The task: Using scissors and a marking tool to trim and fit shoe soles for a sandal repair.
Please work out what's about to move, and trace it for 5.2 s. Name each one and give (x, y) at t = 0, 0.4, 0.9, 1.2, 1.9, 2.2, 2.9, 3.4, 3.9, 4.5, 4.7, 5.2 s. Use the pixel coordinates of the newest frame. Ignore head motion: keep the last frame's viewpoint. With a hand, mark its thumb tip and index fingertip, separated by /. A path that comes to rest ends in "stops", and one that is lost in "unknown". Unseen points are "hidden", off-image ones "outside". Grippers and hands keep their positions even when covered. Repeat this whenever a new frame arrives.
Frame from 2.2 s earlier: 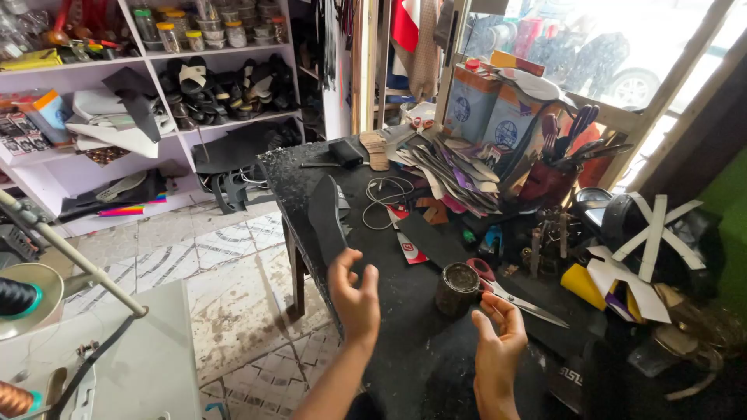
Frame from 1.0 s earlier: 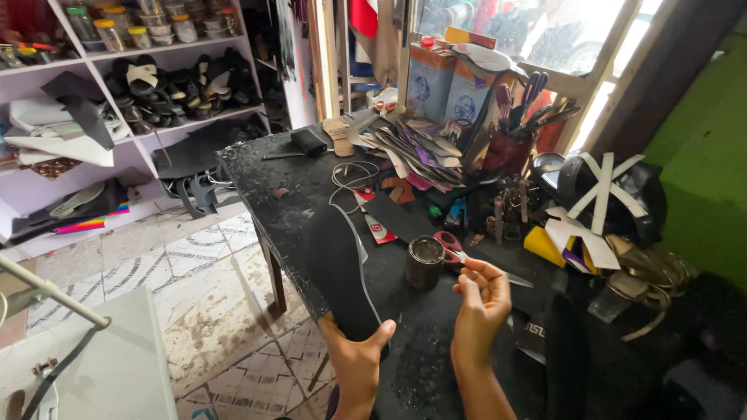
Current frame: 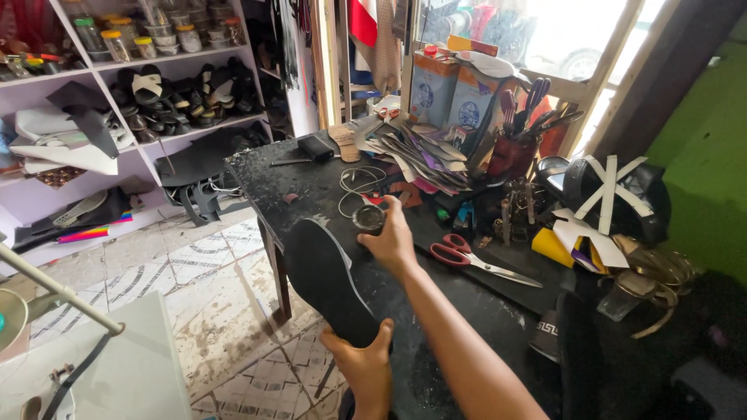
black-soled slide sandal with patterned strap: (329, 282) (341, 281) (376, 287) (397, 290) (474, 366) (467, 363) (448, 329) (456, 335) (467, 341) (471, 342) (473, 338) (477, 346)
black-soled slide sandal with patterned strap: (574, 352) (574, 352) (574, 352) (574, 352) (582, 385) (539, 365) (531, 350) (535, 377) (536, 371) (522, 355) (524, 354) (529, 353)
red-handled scissors: (473, 260) (473, 260) (474, 272) (483, 268) (637, 390) (612, 362) (599, 351) (610, 355) (596, 353) stops
left hand: (388, 320)/(332, 314) (395, 328)/(338, 322) (419, 347)/(373, 323) (430, 354)/(388, 328) (486, 412)/(460, 384) (447, 376)/(453, 369) (437, 347)/(437, 337) (435, 353)/(440, 339) (449, 355)/(454, 345) (457, 367)/(456, 349) (466, 377)/(446, 332) outside/(465, 348)
right hand: (360, 237)/(386, 197) (382, 253)/(400, 220) (490, 287)/(496, 267) (503, 292)/(503, 282) (593, 410)/outside (559, 391)/(570, 402) (543, 370)/(560, 378) (563, 373)/(562, 379) (559, 375)/(562, 378) (547, 358)/(550, 355) (545, 357)/(549, 357) (548, 363)/(548, 356)

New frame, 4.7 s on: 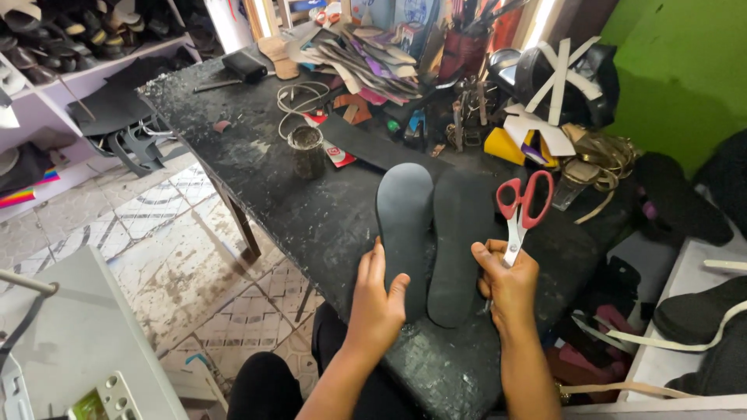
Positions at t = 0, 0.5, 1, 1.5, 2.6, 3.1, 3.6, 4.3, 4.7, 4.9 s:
black-soled slide sandal with patterned strap: (404, 238) (404, 245) (397, 241) (390, 255) (395, 278) (397, 274) (398, 271) (408, 273) (410, 263) (419, 253)
black-soled slide sandal with patterned strap: (459, 247) (462, 246) (455, 244) (448, 251) (452, 278) (449, 277) (462, 270) stops
red-handled scissors: (517, 228) (519, 230) (517, 230) (503, 233) (501, 257) (485, 261) (569, 276) (516, 316) (528, 300) (532, 307)
left hand: (401, 275)/(381, 238) (422, 316)/(399, 249) (419, 319)/(411, 259) (403, 337)/(432, 273) (414, 319)/(395, 300) (430, 346)/(373, 286) (427, 344)/(372, 285) (425, 331)/(395, 291) (393, 287)/(392, 272) (392, 274)/(406, 262)
right hand: (478, 247)/(482, 247) (479, 252)/(481, 246) (475, 255)/(478, 245) (470, 261)/(472, 251) (463, 287)/(474, 285) (457, 293)/(474, 288) (526, 279)/(505, 272) (453, 298)/(444, 283) (486, 284)/(461, 283) (487, 285)/(463, 277)

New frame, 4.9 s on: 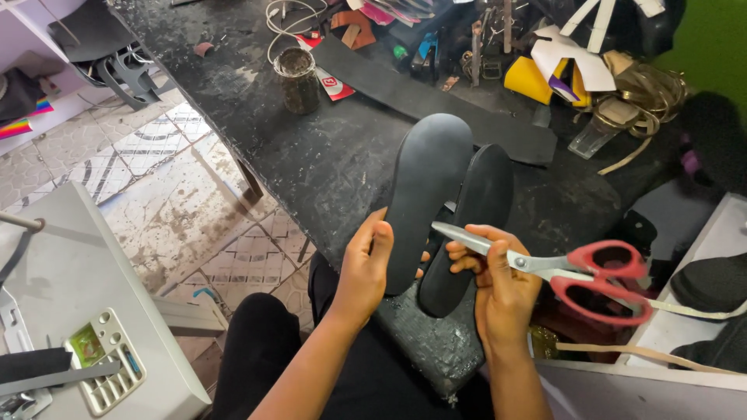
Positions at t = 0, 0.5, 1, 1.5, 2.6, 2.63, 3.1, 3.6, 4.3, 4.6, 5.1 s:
black-soled slide sandal with patterned strap: (420, 201) (416, 197) (414, 189) (403, 190) (383, 202) (383, 203) (374, 203) (370, 198) (369, 202) (367, 201) (375, 199)
red-handled scissors: (549, 267) (521, 332) (512, 329) (510, 345) (449, 392) (449, 393) (455, 385) (442, 397) stops
left hand: (387, 225)/(406, 210) (347, 219)/(413, 208) (373, 220)/(413, 204) (353, 238)/(387, 213) (351, 255)/(377, 228) (351, 255)/(376, 228) (348, 257)/(371, 226) (345, 259)/(370, 231) (340, 250)/(366, 236) (340, 249)/(365, 236) (342, 249)/(371, 232)
right hand: (498, 240)/(470, 230) (463, 267)/(457, 264) (459, 267)/(456, 249) (417, 293)/(413, 277) (382, 312)/(393, 314) (382, 312)/(393, 315) (381, 306)/(389, 309) (372, 308)/(386, 321) (369, 308)/(383, 322) (372, 309)/(386, 322) (368, 308)/(381, 317)

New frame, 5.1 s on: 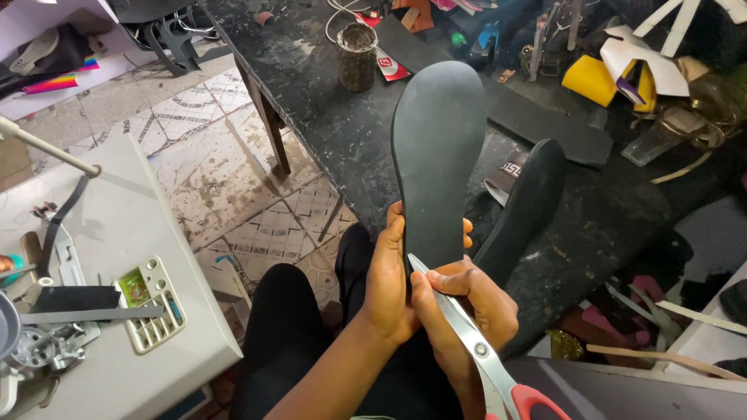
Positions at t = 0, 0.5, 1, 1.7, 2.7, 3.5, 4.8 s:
black-soled slide sandal with patterned strap: (435, 173) (431, 173) (428, 176) (413, 175) (423, 172) (418, 171) (409, 172)
red-handled scissors: (489, 363) (486, 365) (471, 367) (515, 363) (479, 360) (486, 360) (573, 300)
left hand: (398, 217)/(427, 205) (393, 218)/(420, 209) (394, 218)/(421, 208) (382, 209)/(405, 193) (385, 212)/(412, 204) (381, 208)/(410, 201) (370, 198)/(404, 183)
right hand: (421, 275)/(433, 284) (421, 275)/(437, 288) (416, 272)/(430, 286) (452, 274)/(464, 288) (419, 266)/(437, 283) (437, 261)/(445, 279) (584, 222)/(567, 224)

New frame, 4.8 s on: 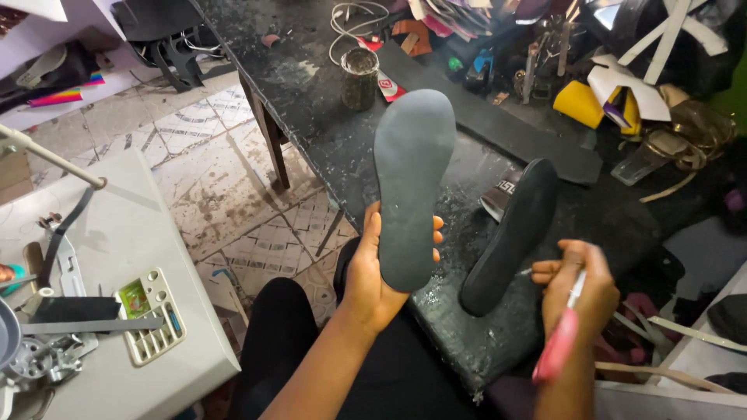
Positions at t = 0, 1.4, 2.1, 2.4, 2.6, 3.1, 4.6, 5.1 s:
black-soled slide sandal with patterned strap: (411, 189) (454, 189) (405, 184) (411, 183) (417, 184) (418, 175) stops
black-soled slide sandal with patterned strap: (511, 236) (513, 198) (484, 186) (485, 188) (495, 189) (507, 179) (502, 171) (503, 172)
red-handled scissors: (568, 315) (505, 261) (532, 325) (554, 328) (561, 335) (554, 341) stops
left hand: (373, 213)/(405, 200) (423, 200)/(450, 198) (448, 245)/(411, 187) (436, 269)/(414, 190) (425, 295)/(422, 192) (427, 259)/(420, 199) (427, 282)/(417, 199) (422, 283)/(419, 199)
right hand: (578, 239)/(562, 241) (487, 215)/(532, 209) (474, 245)/(472, 228) (477, 252)/(477, 227) (486, 252)/(486, 226) (491, 253)/(494, 223) (487, 250)/(493, 218) (490, 247)/(493, 216)

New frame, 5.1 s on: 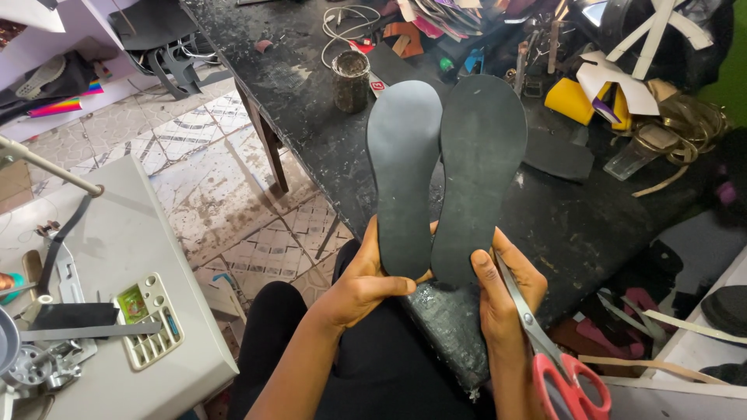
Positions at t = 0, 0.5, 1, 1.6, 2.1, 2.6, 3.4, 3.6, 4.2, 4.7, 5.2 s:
black-soled slide sandal with patterned strap: (404, 178) (409, 182) (417, 196) (409, 201) (406, 197) (384, 199) (460, 205) (452, 206) stops
black-soled slide sandal with patterned strap: (476, 178) (470, 188) (447, 191) (434, 200) (428, 196) (405, 198) (484, 203) (476, 199) stops
red-handled scissors: (540, 339) (517, 356) (470, 351) (490, 347) (474, 352) (495, 337) (543, 279) (532, 280) (525, 293) (520, 291) (511, 300)
left hand: (410, 288)/(407, 203) (414, 294)/(405, 212) (426, 292)/(405, 214) (414, 275)/(419, 215) (414, 256)/(407, 211) (392, 242)/(404, 216) (446, 277)/(451, 234) (439, 271)/(445, 232) (440, 279)/(448, 241) (436, 285)/(449, 251) (434, 287)/(447, 247)
right hand: (477, 250)/(480, 218) (471, 258)/(486, 230) (444, 249)/(456, 222) (443, 249)/(445, 228) (435, 253)/(438, 235) (428, 245)/(421, 236) (481, 199)/(457, 202) (475, 200)/(454, 205) (476, 204)/(453, 206) (470, 201)/(449, 204) (470, 204)/(451, 202)

